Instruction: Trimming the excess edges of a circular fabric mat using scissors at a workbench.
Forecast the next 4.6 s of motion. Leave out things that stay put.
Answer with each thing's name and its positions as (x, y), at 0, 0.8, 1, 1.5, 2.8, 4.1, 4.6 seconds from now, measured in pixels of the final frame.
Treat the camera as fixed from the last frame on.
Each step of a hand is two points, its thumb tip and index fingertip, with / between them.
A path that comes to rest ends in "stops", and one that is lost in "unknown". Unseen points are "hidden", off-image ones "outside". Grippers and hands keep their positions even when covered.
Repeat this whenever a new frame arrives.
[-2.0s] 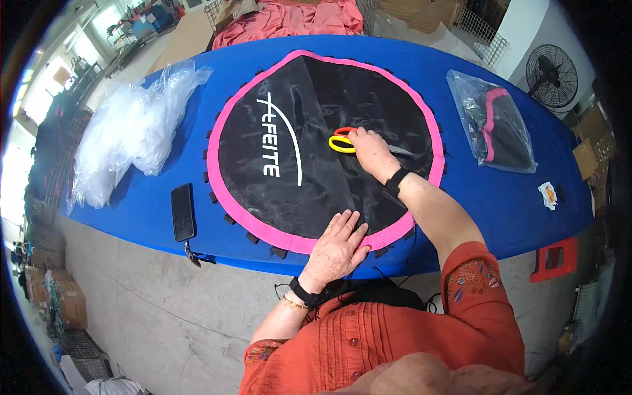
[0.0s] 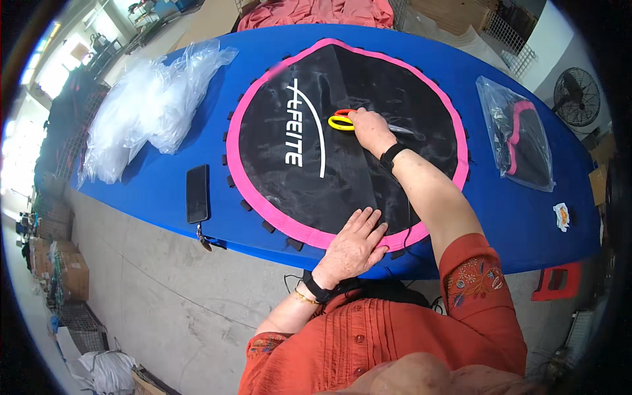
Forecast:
scissors with red and yellow handles: (355, 122) (396, 200) (396, 201) (389, 192) (388, 196) (439, 207) (442, 198)
right hand: (357, 123)/(354, 118) (398, 205)/(391, 193) (398, 205)/(391, 192) (390, 196)/(386, 183) (388, 197)/(385, 186) (437, 203)/(436, 200) (440, 197)/(440, 193)

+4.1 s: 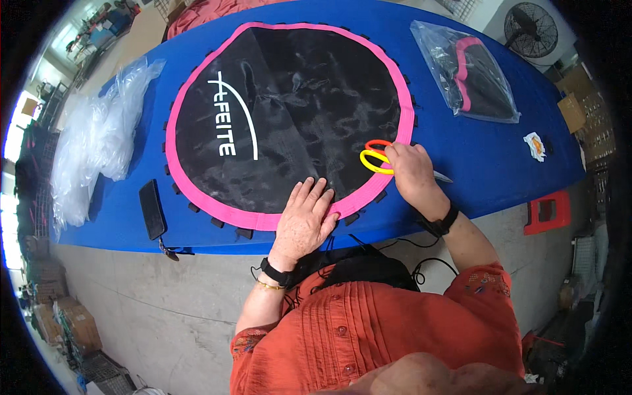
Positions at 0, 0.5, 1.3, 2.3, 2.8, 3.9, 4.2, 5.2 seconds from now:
scissors with red and yellow handles: (393, 161) (395, 151) (353, 180) (332, 155) (336, 174) (371, 155) (360, 162) (355, 185)
right hand: (391, 158)/(389, 154) (393, 150)/(392, 146) (354, 182)/(337, 163) (331, 158)/(322, 146) (333, 177)/(325, 166) (372, 157)/(362, 142) (361, 163)/(351, 145) (355, 190)/(343, 176)

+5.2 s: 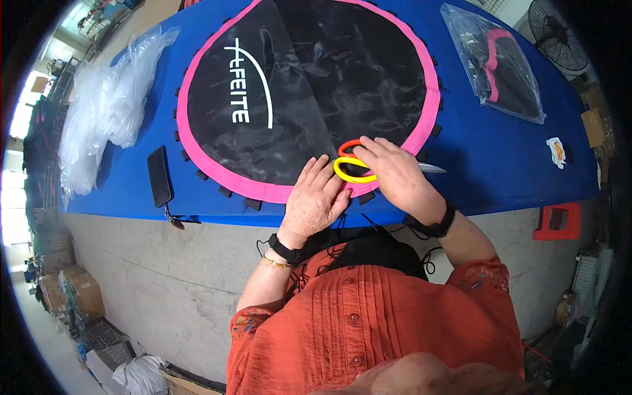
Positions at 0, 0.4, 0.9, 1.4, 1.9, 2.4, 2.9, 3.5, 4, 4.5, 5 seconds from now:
scissors with red and yellow handles: (373, 163) (371, 163) (361, 163) (364, 164) (342, 167) (328, 165) (335, 175) (370, 177) (377, 175) (392, 162) (417, 126)
left hand: (347, 192)/(343, 173) (345, 190)/(342, 178) (340, 190)/(339, 180) (327, 191)/(328, 184) (283, 183)/(271, 164) stops
right hand: (372, 168)/(361, 152) (376, 169)/(358, 148) (360, 165)/(350, 149) (363, 165)/(351, 150) (345, 167)/(328, 152) (330, 165)/(312, 150) (335, 179)/(319, 164) (372, 177)/(356, 160) (379, 175)/(366, 157) (395, 162)/(384, 144) (417, 123)/(411, 110)

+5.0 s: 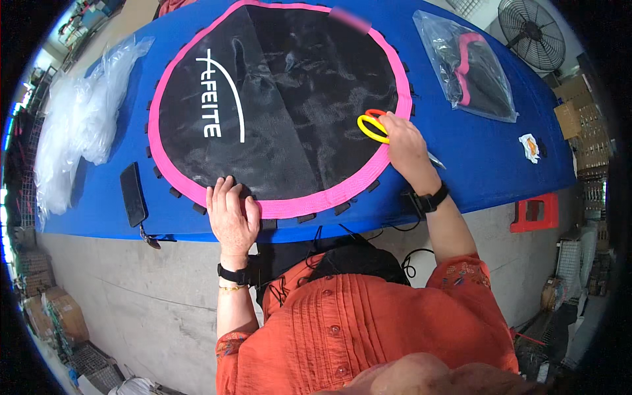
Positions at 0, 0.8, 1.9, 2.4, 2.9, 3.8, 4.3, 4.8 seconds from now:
scissors with red and yellow handles: (389, 133) (329, 147) (363, 146) (363, 143) (362, 145) (359, 162) (364, 166) (361, 172)
black phone with key strap: (133, 195) (133, 195) (133, 195) (133, 195) (133, 195) (127, 189) (102, 187) (103, 186)
left hand: (247, 198)/(239, 184) (249, 198)/(240, 184) (432, 328)/(463, 324) unknown
right hand: (389, 130)/(383, 118) (328, 148)/(316, 133) (373, 152)/(355, 138) (382, 150)/(356, 131) (381, 149)/(356, 132) (368, 166)/(349, 146) (363, 168)/(351, 148) (360, 175)/(350, 155)

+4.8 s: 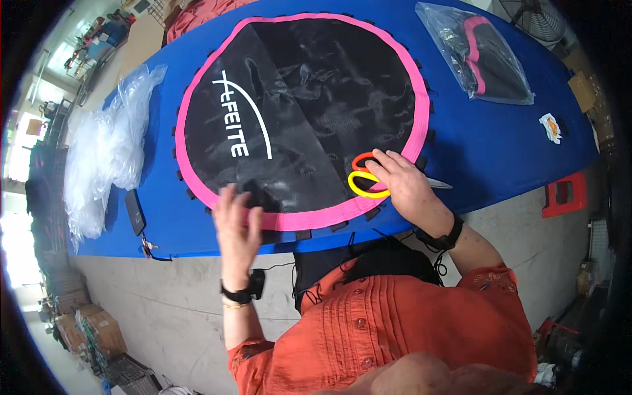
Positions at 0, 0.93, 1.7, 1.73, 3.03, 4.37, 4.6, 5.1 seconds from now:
scissors with red and yellow handles: (385, 177) (367, 186) (363, 184) (366, 189) (361, 191) (354, 176) (366, 190) (393, 158)
left hand: (250, 210)/(240, 194) (309, 212)/(283, 191) unknown
right hand: (384, 180)/(372, 161) (367, 190)/(351, 172) (363, 187)/(348, 173) (365, 191)/(351, 177) (360, 195)/(345, 179) (355, 181)/(341, 164) (369, 192)/(351, 174) (395, 158)/(383, 142)

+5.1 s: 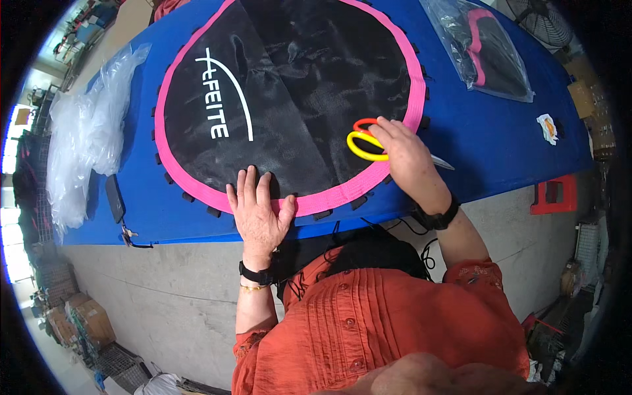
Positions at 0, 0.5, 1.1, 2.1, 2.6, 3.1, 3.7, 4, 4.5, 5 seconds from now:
scissors with red and yellow handles: (385, 144) (380, 120) (358, 137) (336, 146) (354, 172) (361, 164) (403, 115) (395, 88) (402, 70) (407, 66)
right hand: (387, 144)/(375, 126) (379, 121)/(370, 107) (361, 138)/(346, 120) (332, 147)/(319, 132) (354, 175)/(338, 156) (365, 166)/(348, 147) (403, 112)/(397, 102) (402, 90)/(396, 83) (407, 78)/(398, 68) (403, 75)/(400, 70)

